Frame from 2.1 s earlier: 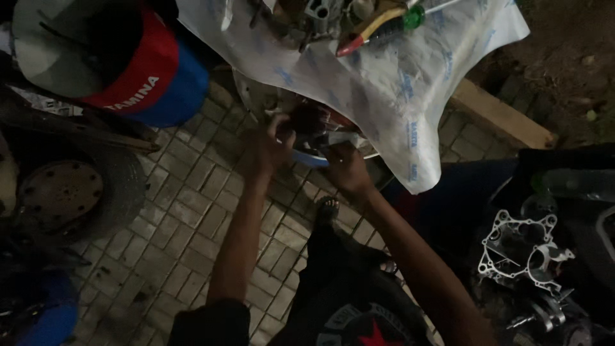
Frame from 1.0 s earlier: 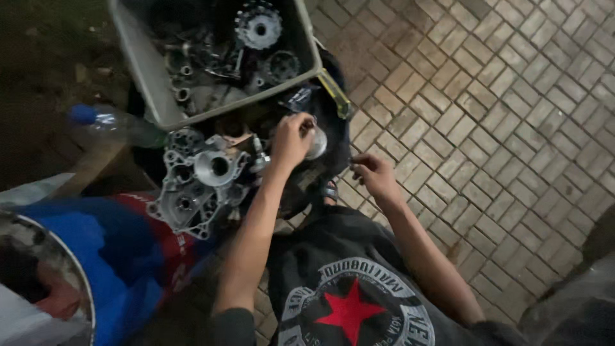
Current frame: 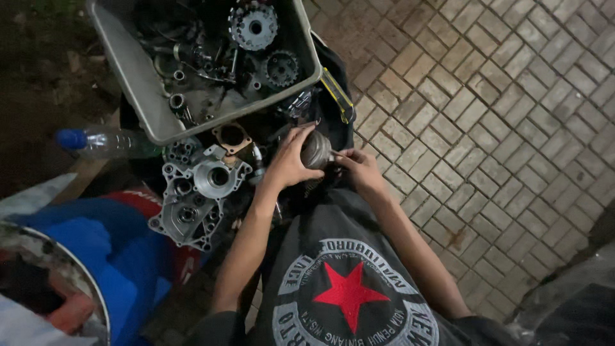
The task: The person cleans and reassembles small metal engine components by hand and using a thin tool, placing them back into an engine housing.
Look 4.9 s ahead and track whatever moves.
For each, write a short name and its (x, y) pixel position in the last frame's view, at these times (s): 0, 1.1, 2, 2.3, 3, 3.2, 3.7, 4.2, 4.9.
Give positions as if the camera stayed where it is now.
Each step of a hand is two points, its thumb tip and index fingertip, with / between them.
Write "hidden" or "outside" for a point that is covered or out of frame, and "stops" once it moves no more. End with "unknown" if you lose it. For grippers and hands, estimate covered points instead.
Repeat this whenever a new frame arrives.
left hand: (324, 176)/(317, 124) (321, 167)/(323, 127) (327, 158)/(324, 131) (333, 162)/(329, 150) (326, 153)/(332, 151) (325, 151)/(325, 152) (328, 146)/(327, 154) (321, 155)/(318, 124) (324, 162)/(322, 123)
right hand: (337, 158)/(338, 157) (324, 151)/(331, 156) (335, 150)/(340, 145) (329, 155)/(330, 160) (333, 159)/(330, 161) (333, 162)/(335, 154) (333, 148)/(331, 146) (337, 147)/(339, 150) (328, 145)/(334, 144)

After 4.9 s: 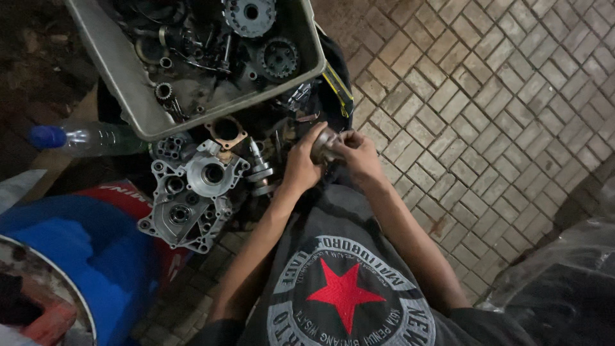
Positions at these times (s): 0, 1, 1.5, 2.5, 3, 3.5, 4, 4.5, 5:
small folded piece of sandpaper: (332, 142) (331, 133) hidden hidden hidden hidden (323, 137) (319, 146) (321, 137)
left hand: (328, 159)/(326, 119) (324, 160)/(324, 120) (320, 160)/(321, 118) (325, 164)/(322, 127) (328, 158)/(319, 125) (326, 167)/(320, 126) (323, 164)/(332, 124) stops
right hand: (331, 141)/(336, 141) (335, 138)/(336, 142) (325, 150)/(335, 147) (330, 142)/(336, 150) (330, 130)/(338, 142) (326, 149)/(334, 145) (330, 144)/(334, 144) (325, 152)/(330, 150) (322, 143)/(326, 145)

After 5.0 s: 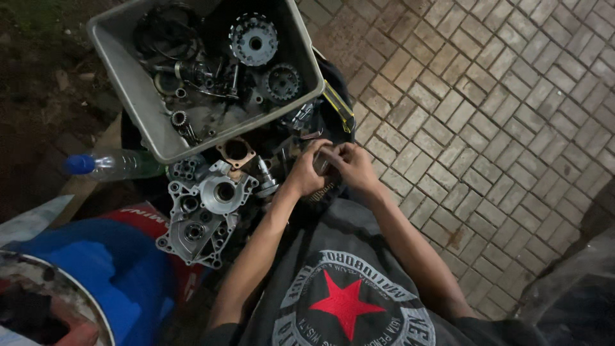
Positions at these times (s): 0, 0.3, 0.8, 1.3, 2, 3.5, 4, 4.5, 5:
small folded piece of sandpaper: (324, 151) (323, 151) (325, 151) (338, 157) (329, 151) (341, 155) (333, 162) (326, 158) (322, 157)
left hand: (329, 175)/(333, 141) (327, 176)/(331, 143) (330, 177)/(332, 145) (326, 177)/(333, 142) (325, 179)/(334, 142) (327, 182)/(333, 152) (314, 159)/(324, 144) (322, 167)/(329, 131) (322, 167)/(327, 130)
right hand: (325, 157)/(329, 158) (324, 155)/(329, 155) (327, 152)/(331, 157) (340, 155)/(343, 162) (332, 157)/(336, 168) (346, 160)/(348, 160) (334, 166)/(336, 161) (327, 160)/(332, 171) (324, 158)/(326, 166)

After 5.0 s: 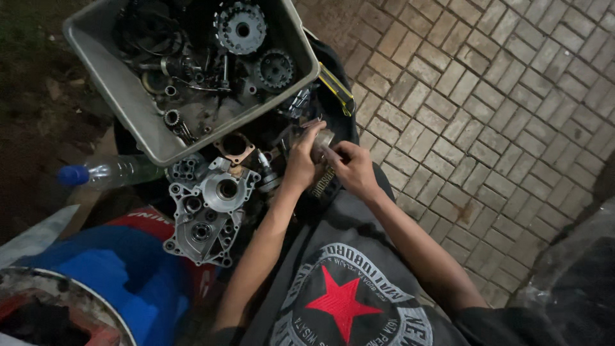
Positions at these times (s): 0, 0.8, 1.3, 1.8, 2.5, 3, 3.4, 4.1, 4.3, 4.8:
small folded piece of sandpaper: (324, 147) (326, 144) (327, 143) (326, 138) (325, 133) (329, 135) hidden hidden hidden hidden
right hand: (326, 148)/(329, 156) (337, 145)/(336, 143) (332, 141)/(331, 146) (328, 138)/(329, 137) (336, 134)/(336, 138) (338, 139)/(334, 142) (334, 142)/(330, 143) (326, 142)/(328, 147) (324, 144)/(330, 150) (334, 145)/(330, 147)

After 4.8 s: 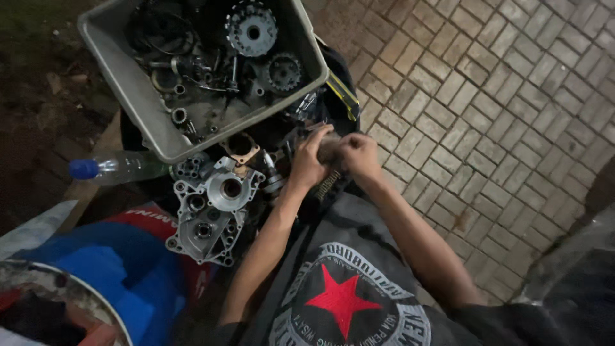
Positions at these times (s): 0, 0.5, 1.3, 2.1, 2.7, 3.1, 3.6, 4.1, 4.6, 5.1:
round metal piston: (329, 148) (329, 147) (332, 156) (333, 159) (332, 161) (332, 159) (334, 156) stops
small folded piece of sandpaper: hidden (350, 137) (341, 149) hidden hidden hidden hidden (337, 143) (352, 141) (349, 158)
left hand: (327, 161)/(334, 127) (333, 160)/(336, 126) (338, 175)/(339, 137) (339, 175)/(341, 135) (339, 176)/(343, 136) (339, 178)/(344, 127) (340, 174)/(338, 119) (333, 171)/(345, 133) (334, 171)/(344, 129) (350, 162)/(350, 135)
right hand: (341, 147)/(338, 149) (350, 136)/(356, 140) (339, 149)/(351, 142) (337, 143)/(336, 139) (334, 144)/(335, 140) (332, 143)/(333, 140) (334, 142)/(337, 127) (336, 146)/(344, 156) (357, 144)/(361, 150) (347, 160)/(347, 153)

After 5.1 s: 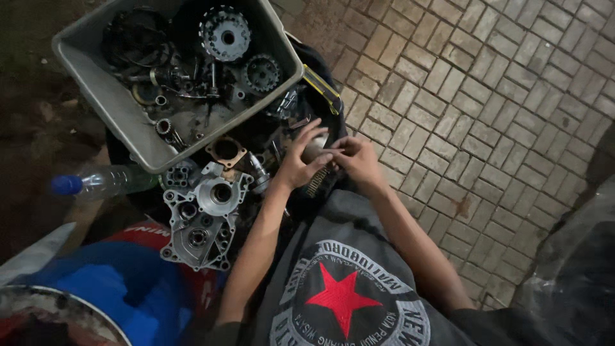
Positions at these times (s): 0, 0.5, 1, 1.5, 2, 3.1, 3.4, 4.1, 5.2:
small folded piece of sandpaper: (332, 151) (326, 145) (320, 142) hidden hidden (325, 133) hidden hidden hidden
left hand: (332, 155)/(329, 128) (322, 143)/(325, 143) (318, 140)/(320, 145) (316, 164)/(308, 114) (319, 162)/(309, 117) (315, 160)/(312, 124) (318, 153)/(313, 122) (323, 152)/(316, 121) (326, 152)/(317, 123)
right hand: (330, 154)/(330, 147) (324, 156)/(334, 140) (328, 155)/(319, 150) (325, 152)/(316, 133) (326, 156)/(314, 131) (327, 139)/(324, 133) (320, 151)/(316, 148) (328, 140)/(321, 135) (320, 163)/(315, 143)

